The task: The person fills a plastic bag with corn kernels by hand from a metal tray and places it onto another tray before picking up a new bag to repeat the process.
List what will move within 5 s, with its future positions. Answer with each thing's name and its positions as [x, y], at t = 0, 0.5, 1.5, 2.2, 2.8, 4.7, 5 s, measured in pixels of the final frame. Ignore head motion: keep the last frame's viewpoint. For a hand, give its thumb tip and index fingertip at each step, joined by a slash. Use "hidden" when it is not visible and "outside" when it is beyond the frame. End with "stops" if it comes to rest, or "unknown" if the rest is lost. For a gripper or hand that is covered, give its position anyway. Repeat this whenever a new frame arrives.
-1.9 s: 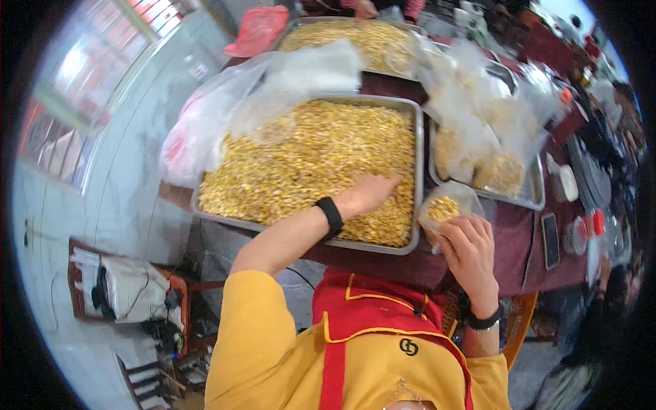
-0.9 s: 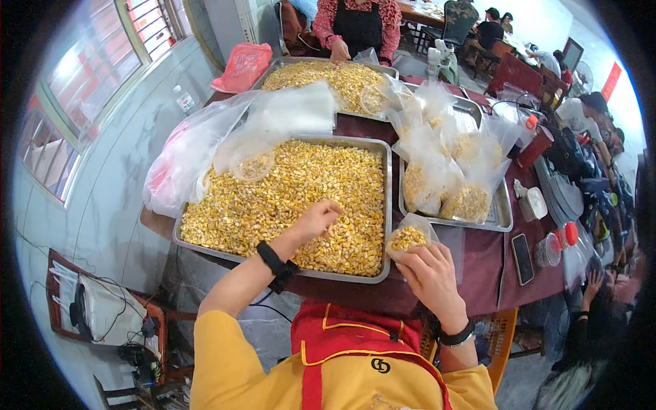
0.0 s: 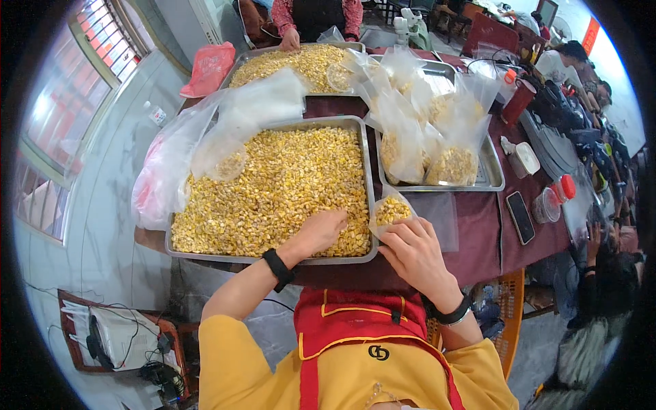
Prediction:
left hand: [346, 223]/[342, 221] [354, 208]/[353, 205] [385, 221]/[398, 196] [386, 235]/[428, 214] [379, 207]/[384, 204] [370, 201]/[373, 195] [384, 217]/[389, 209]
right hand: [384, 251]/[387, 240] [383, 252]/[384, 241] [397, 247]/[410, 244] [386, 273]/[396, 259] [419, 232]/[425, 224] [430, 234]/[449, 206] [394, 256]/[390, 239]

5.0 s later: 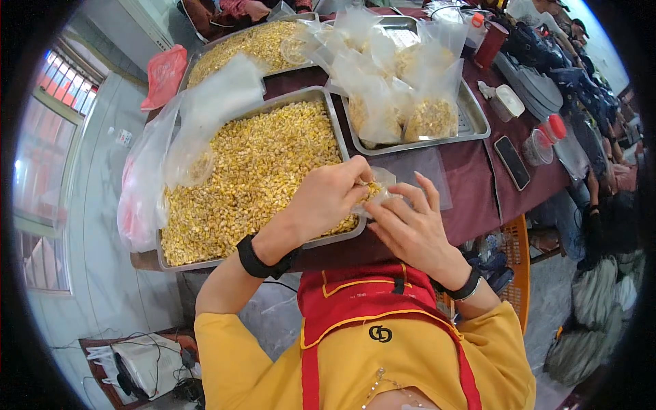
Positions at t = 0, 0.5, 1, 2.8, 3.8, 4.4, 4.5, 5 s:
small clear plastic bag of corn kernels: [373, 191] [390, 180] [382, 173] [354, 174] [365, 169] [373, 179] [374, 177] [366, 181]
left hand: [360, 185]/[364, 176] [326, 159]/[330, 151] [308, 208]/[315, 190] [276, 197]/[276, 190] [344, 144]/[353, 136] [358, 179]/[370, 157] [359, 178]/[370, 154] [358, 162]/[365, 152]
right hand: [379, 225]/[371, 209] [410, 202]/[419, 198] [400, 162]/[411, 165] [376, 196]/[372, 186] [389, 193]/[383, 187] [384, 194]/[384, 186] [382, 191]/[383, 182] [374, 181]/[378, 176]

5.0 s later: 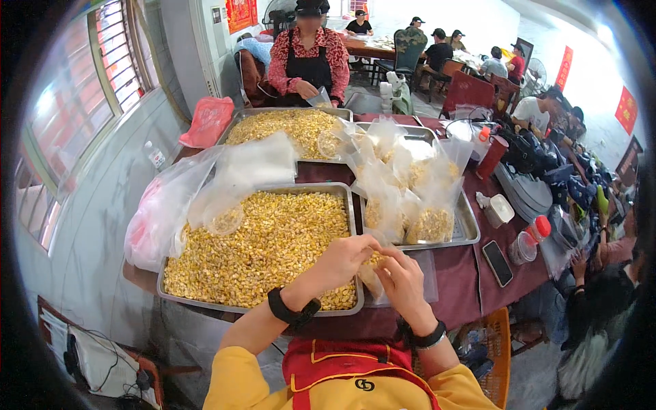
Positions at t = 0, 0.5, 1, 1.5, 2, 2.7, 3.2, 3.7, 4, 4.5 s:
left hand: [370, 253]/[377, 246] [325, 260]/[330, 255] [318, 271]/[322, 270] [376, 257]/[377, 253] [318, 280]/[316, 279] [314, 246]/[320, 235] [301, 296]/[318, 286] [286, 269]/[295, 258] [306, 278]/[303, 276] [307, 252]/[306, 251]
right hand: [379, 270]/[383, 267] [388, 272]/[389, 262] [388, 274]/[390, 263] [381, 280]/[380, 272] [383, 286]/[382, 276] [381, 285]/[381, 273] [385, 284]/[387, 272] [387, 282]/[389, 273] [382, 285]/[385, 276] [388, 280]/[387, 268]

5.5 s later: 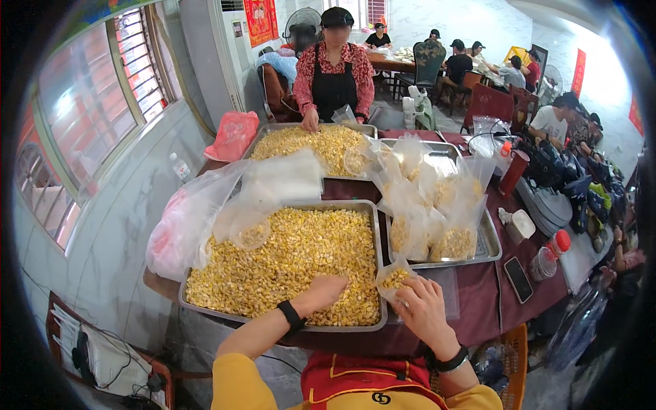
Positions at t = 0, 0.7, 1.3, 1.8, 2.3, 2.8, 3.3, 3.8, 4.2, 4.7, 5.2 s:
small clear plastic bag of corn kernels: [394, 279] [391, 281] [393, 282] [410, 286] [404, 284] [393, 283] [403, 284] [403, 286] [402, 288] [399, 281] [406, 283]
left hand: [339, 289]/[340, 287] [344, 298]/[343, 294] [348, 302]/[350, 300] [336, 307]/[336, 306] [330, 299]/[333, 295] [365, 286]/[366, 280] [402, 265]/[401, 265] [379, 261]/[392, 252] [357, 286]/[360, 274] [334, 270]/[337, 271] [404, 269]/[412, 266]
right hand: [396, 304]/[399, 296] [396, 306]/[398, 291] [395, 308]/[397, 294] [422, 291]/[429, 286] [412, 271]/[416, 268] [391, 304]/[393, 303] [396, 306]/[397, 303] [404, 304]/[405, 300] stops

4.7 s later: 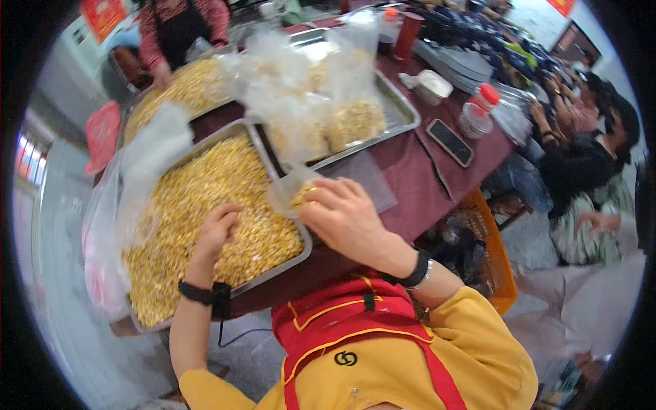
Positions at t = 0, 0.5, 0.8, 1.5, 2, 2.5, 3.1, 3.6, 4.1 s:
small clear plastic bag of corn kernels: [297, 195] [305, 194] [319, 228] [304, 199] [306, 197] [307, 198] [305, 190] [287, 184] [301, 189]
left hand: [235, 213]/[240, 211] [292, 179]/[302, 171] [316, 174]/[324, 164] [250, 207]/[252, 203] [264, 217]/[262, 209] [225, 200]/[234, 202] [233, 195]/[241, 191] [233, 188]/[241, 181] [252, 164]/[259, 153]
right hand: [312, 223]/[312, 216] [316, 218]/[314, 211] [317, 219]/[314, 211] [318, 215]/[318, 206] [322, 207]/[324, 199] [320, 179]/[322, 175] [319, 169]/[320, 165] [302, 206]/[302, 195] [317, 208]/[317, 203]

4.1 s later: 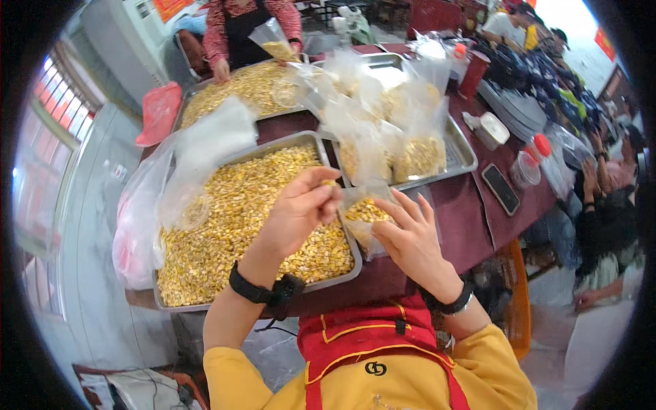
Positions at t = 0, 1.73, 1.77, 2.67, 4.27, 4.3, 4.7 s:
small clear plastic bag of corn kernels: [365, 215] [349, 214] [352, 212] [363, 215] [376, 216] [376, 216] [372, 228]
left hand: [326, 184]/[334, 174] [313, 213]/[307, 210] [316, 218]/[309, 215] [291, 201]/[297, 207] [366, 180]/[378, 183] stops
right hand: [376, 235]/[378, 230] [369, 241]/[366, 236] [370, 239]/[369, 233] [373, 233]/[376, 229] [386, 236]/[385, 231] [385, 236]/[384, 231] [386, 246]/[386, 238]

